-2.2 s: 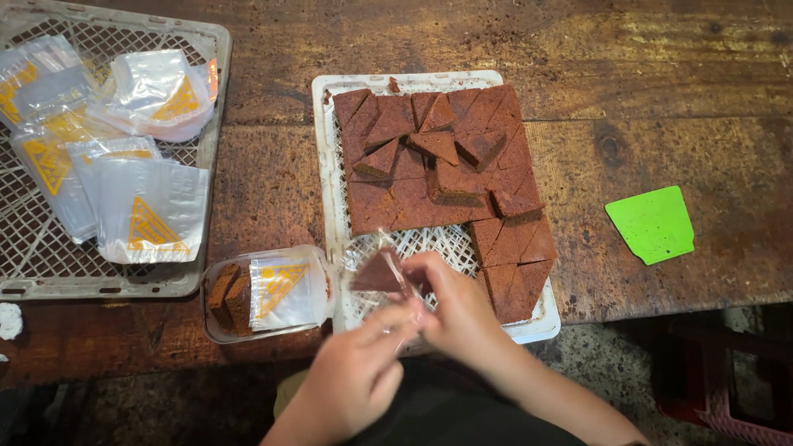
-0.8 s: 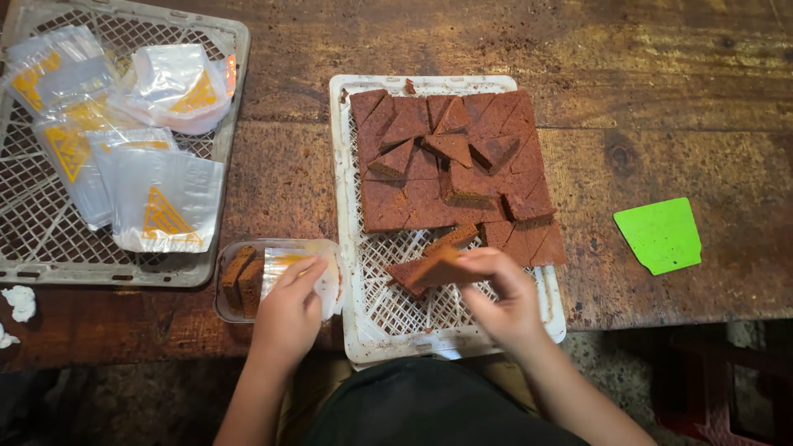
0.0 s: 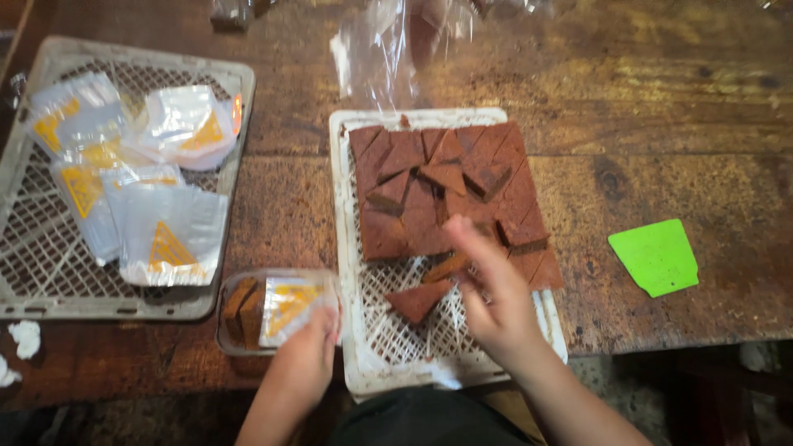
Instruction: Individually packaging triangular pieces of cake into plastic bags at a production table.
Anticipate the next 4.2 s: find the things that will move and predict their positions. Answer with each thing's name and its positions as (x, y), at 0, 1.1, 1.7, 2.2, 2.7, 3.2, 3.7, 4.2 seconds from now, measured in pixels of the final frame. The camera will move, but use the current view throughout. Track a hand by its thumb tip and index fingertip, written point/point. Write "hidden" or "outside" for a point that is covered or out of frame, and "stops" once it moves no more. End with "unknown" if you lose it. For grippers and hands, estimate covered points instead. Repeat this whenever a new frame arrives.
triangular brown cake piece: (418, 301) (418, 301) (397, 298) (377, 306) hidden hidden hidden hidden
triangular brown cake piece: (446, 266) (446, 266) (446, 266) (446, 266) (442, 261) (421, 274) (403, 329) hidden
clear plastic bag with yellow label: (299, 307) (419, 124) hidden hidden hidden hidden hidden hidden
clear plastic bag with yellow label: hidden (297, 307) (299, 307) (389, 313) hidden hidden hidden hidden
clear plastic bag with yellow label: hidden hidden hidden (295, 312) (299, 308) (299, 305) (378, 312) (413, 91)
left hand: (329, 333)/(326, 319) (329, 327)/(330, 304) (321, 320)/(334, 295) (385, 388)/(426, 358) (335, 333)/(331, 325) (322, 337)/(330, 321) (379, 366)/(404, 318) (329, 341)/(333, 328)
right hand: (458, 285)/(454, 233) (447, 295)/(416, 273) (419, 310)/(412, 290) (408, 329)/(386, 287) (453, 246)/(472, 249) (440, 292)/(437, 274) (410, 337)/(406, 308) (515, 238)/(521, 200)

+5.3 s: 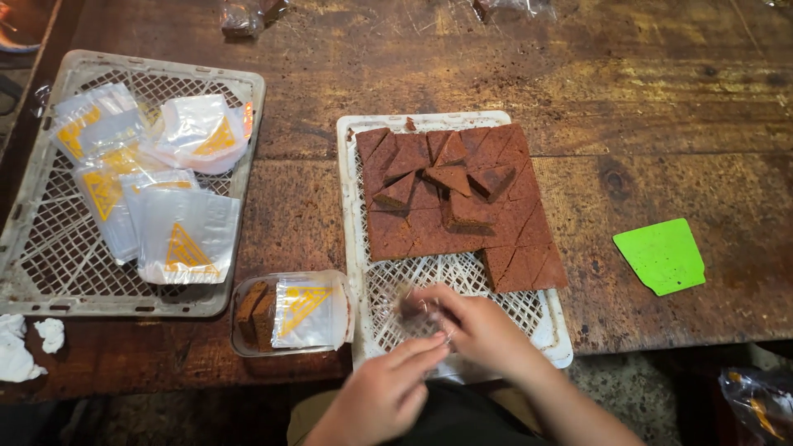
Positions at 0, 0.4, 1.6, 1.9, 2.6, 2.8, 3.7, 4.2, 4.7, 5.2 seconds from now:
triangular brown cake piece: hidden hidden (543, 265) (495, 264) hidden hidden hidden hidden hidden hidden
triangular brown cake piece: hidden hidden hidden hidden (537, 258) (543, 263) (441, 325) hidden hidden hidden
triangular brown cake piece: hidden hidden hidden hidden (516, 277) (516, 277) (516, 277) (490, 277) (479, 277) (414, 296)
clear plastic bag with yellow label: hidden hidden hidden hidden (311, 309) (310, 312) (438, 328) hidden hidden hidden
left hand: (409, 374)/(433, 339) (333, 337)/(335, 334) (326, 337)/(334, 327) (343, 334)/(357, 307) (340, 331)/(336, 339) (322, 339)/(337, 324) (374, 349)/(390, 331) (330, 336)/(339, 325) (327, 339)/(336, 331) (332, 333)/(335, 322)
right hand: (443, 320)/(424, 301) (532, 230)/(547, 223) (539, 281)/(554, 294) (512, 286)/(519, 268) (538, 260)/(547, 220) (526, 276)/(544, 261) (466, 321)/(426, 298) (500, 293)/(506, 274) (489, 297)/(493, 284) (431, 310)/(428, 293)

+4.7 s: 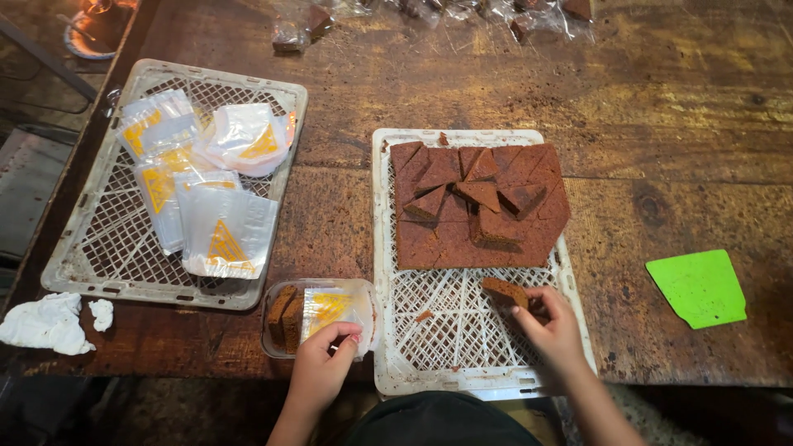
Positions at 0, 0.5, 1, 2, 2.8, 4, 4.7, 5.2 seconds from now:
triangular brown cake piece: (506, 292) (441, 305) (388, 303) hidden hidden hidden hidden hidden
triangular brown cake piece: (526, 278) (526, 278) (513, 304) (485, 358) (452, 325) hidden hidden hidden
triangular brown cake piece: (497, 230) (497, 230) (497, 230) (497, 230) (497, 230) (428, 326) hidden hidden
triangular brown cake piece: hidden hidden hidden hidden (467, 208) (467, 208) (486, 244) (418, 316)
clear plastic bag with yellow label: (336, 313) (336, 310) (384, 301) hidden hidden hidden hidden hidden
clear plastic bag with yellow label: hidden hidden (327, 315) (337, 310) (452, 324) hidden hidden hidden
clear plastic bag with yellow label: hidden hidden hidden hidden (334, 313) (396, 291) hidden hidden
clear plastic bag with yellow label: hidden hidden hidden hidden hidden (329, 317) (332, 315) (377, 306)
left hand: (352, 339)/(362, 333) (358, 334)/(361, 323) (391, 359)/(418, 322) (370, 336)/(394, 309) (412, 353)/(438, 331) (411, 334)/(433, 297) (351, 339)/(356, 333) (395, 348)/(411, 306)
right hand: (515, 312)/(519, 300) (456, 320)/(454, 303) (409, 326)/(407, 308) (495, 361)/(482, 350) (462, 306)/(434, 281) (442, 335)/(427, 311) (473, 266)/(485, 250) (421, 343)/(408, 316)

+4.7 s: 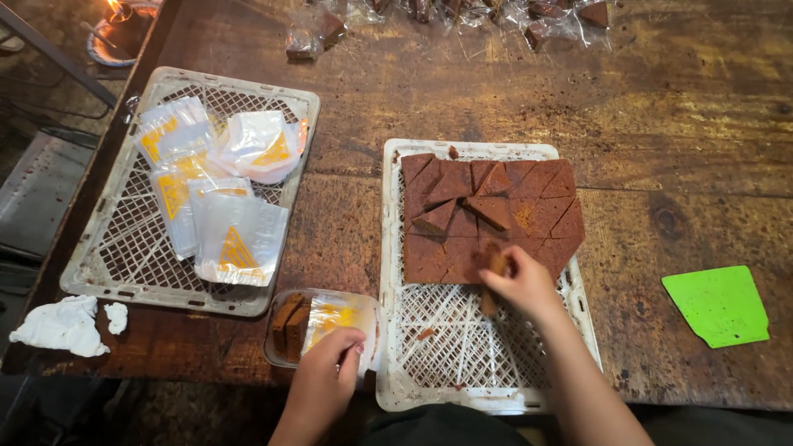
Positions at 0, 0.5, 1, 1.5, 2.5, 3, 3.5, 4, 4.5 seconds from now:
triangular brown cake piece: (493, 266) (422, 345) hidden hidden hidden hidden hidden hidden hidden
triangular brown cake piece: (569, 223) (569, 223) (569, 223) (531, 251) (468, 360) hidden hidden hidden hidden
triangular brown cake piece: hidden hidden hidden hidden (534, 308) (522, 301) (458, 330) (426, 346) (459, 308)
clear plastic bag with yellow label: (338, 327) (383, 321) hidden hidden hidden hidden hidden hidden hidden
clear plastic bag with yellow label: hidden hidden (338, 329) (341, 325) (461, 355) hidden hidden hidden hidden
clear plastic bag with yellow label: hidden hidden hidden hidden (337, 323) (342, 323) (412, 303) (403, 321) (459, 317)
left hand: (357, 351)/(362, 345) (400, 363)/(418, 321) (373, 353)/(367, 362) (354, 336)/(356, 329) (410, 362)/(430, 343) (359, 337)/(370, 326) (423, 362)/(446, 322) (401, 357)/(436, 318) (445, 386)/(477, 362)
right hand: (481, 280)/(493, 264) (427, 359)/(414, 332) (570, 219)/(608, 197) (528, 270)/(534, 247) (490, 344)/(454, 313) (516, 311)/(511, 307) (445, 350)/(439, 330) (440, 360)/(436, 350) (466, 325)/(462, 304)

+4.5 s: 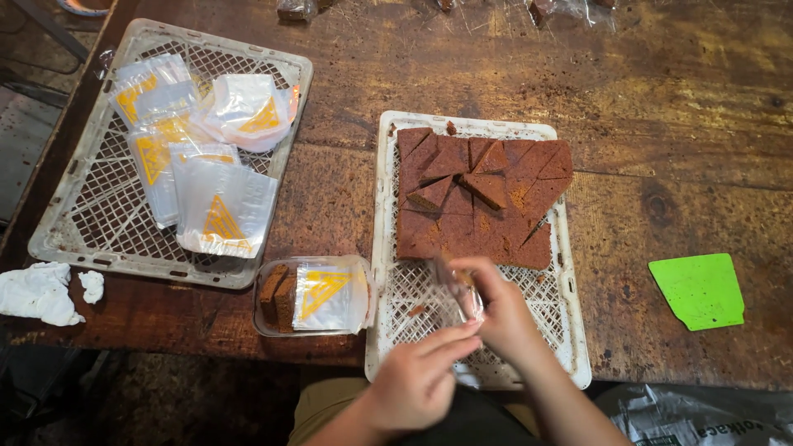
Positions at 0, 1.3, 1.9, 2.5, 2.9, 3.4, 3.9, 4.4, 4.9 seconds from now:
triangular brown cake piece: (535, 250) (399, 328) hidden hidden hidden hidden hidden hidden hidden
triangular brown cake piece: hidden (521, 234) (521, 234) (469, 284) (490, 342) hidden hidden hidden hidden
triangular brown cake piece: hidden hidden hidden (504, 248) (504, 248) (509, 230) (491, 259) (420, 315) hidden
clear plastic bag with yellow label: (327, 296) (360, 290) hidden hidden hidden hidden hidden hidden hidden
clear plastic bag with yellow label: hidden hidden (333, 293) (345, 297) (486, 348) hidden hidden hidden hidden
clear plastic bag with yellow label: hidden hidden hidden hidden (336, 296) (334, 291) (336, 293) (385, 290) hidden
left hand: (437, 361)/(471, 338) (375, 326)/(395, 284) (355, 325)/(363, 322) (399, 330)/(422, 293) (421, 346)/(436, 333) (345, 321)/(351, 309) (363, 305)/(370, 301) (401, 325)/(422, 287) (361, 323)/(358, 324)
right hand: (459, 302)/(457, 281) (402, 326)/(391, 312) (539, 228)/(544, 195) (498, 310)/(487, 294) (501, 327)/(476, 317) (504, 251)/(517, 239) (507, 274)/(516, 249) (428, 327)/(420, 302) (511, 170)/(518, 166)

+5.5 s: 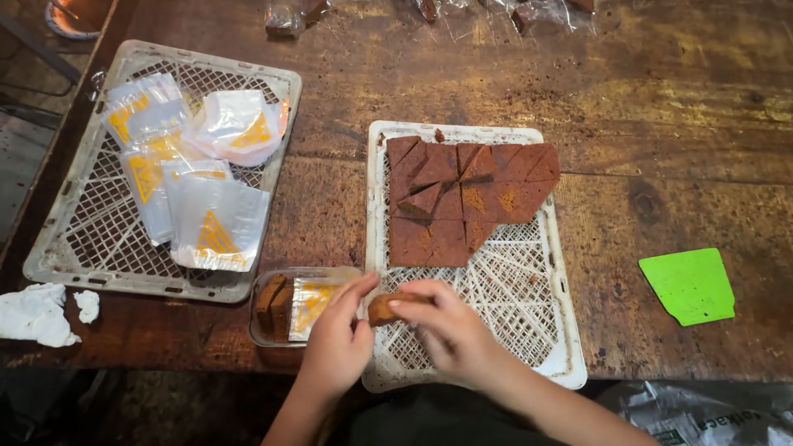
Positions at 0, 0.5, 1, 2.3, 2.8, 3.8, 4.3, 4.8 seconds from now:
triangular brown cake piece: (389, 307) (396, 288) hidden hidden hidden hidden hidden hidden
triangular brown cake piece: (451, 253) (451, 253) (451, 253) (449, 245) (474, 266) (474, 150) hidden hidden
triangular brown cake piece: hidden hidden (442, 231) (442, 231) (442, 231) (442, 231) (453, 239) (398, 308)
clear plastic bag with yellow label: (332, 301) (404, 292) hidden hidden hidden hidden hidden hidden
clear plastic bag with yellow label: hidden hidden hidden (323, 304) (323, 304) (484, 152) hidden hidden
clear plastic bag with yellow label: hidden hidden hidden hidden hidden (320, 302) (324, 300) (359, 304)
left hand: (356, 318)/(372, 277) (417, 368)/(448, 332) (354, 329)/(354, 317) (368, 321)/(364, 320) (350, 325)/(358, 311) (356, 316)/(357, 300) (335, 320)/(343, 308) (396, 353)/(422, 315)
right hand: (422, 311)/(398, 293) (423, 309)/(416, 289) (464, 248)/(490, 231) (446, 251)/(461, 241) (488, 279)/(489, 258) (497, 226)/(475, 185) (452, 259)/(449, 248) (417, 322)/(390, 299)

